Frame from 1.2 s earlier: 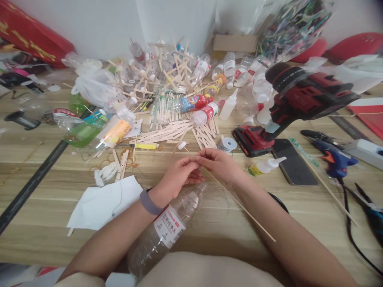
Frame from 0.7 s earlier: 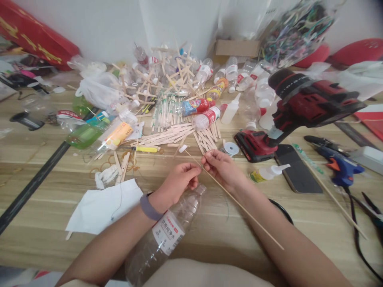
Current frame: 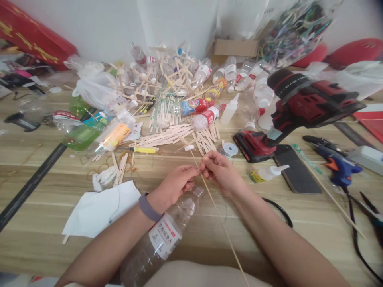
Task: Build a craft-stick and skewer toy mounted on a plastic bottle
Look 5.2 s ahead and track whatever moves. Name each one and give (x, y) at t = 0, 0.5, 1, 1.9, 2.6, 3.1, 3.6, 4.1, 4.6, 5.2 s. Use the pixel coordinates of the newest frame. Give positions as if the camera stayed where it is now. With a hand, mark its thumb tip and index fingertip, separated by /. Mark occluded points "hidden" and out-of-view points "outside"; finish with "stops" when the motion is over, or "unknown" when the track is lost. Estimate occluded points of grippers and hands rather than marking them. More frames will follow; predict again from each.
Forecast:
long thin wooden skewer: (220, 217) (239, 213) (229, 217) (222, 217) (213, 217) (212, 219) (208, 220) stops
left hand: (204, 173)/(200, 177) (209, 172)/(200, 177) (206, 171)/(202, 176) (200, 170)/(198, 173) (204, 170)/(196, 176) (202, 172)/(198, 180) (204, 174)/(201, 182) (204, 178)/(194, 181) (204, 178)/(189, 180) (202, 179)/(194, 182)
right hand: (201, 155)/(206, 161) (205, 152)/(209, 159) (203, 155)/(209, 162) (202, 155)/(207, 161) (199, 157)/(204, 163) (196, 161)/(203, 167) (196, 162)/(203, 168) (210, 162)/(204, 161) (205, 174)/(201, 179) (207, 179)/(202, 184)

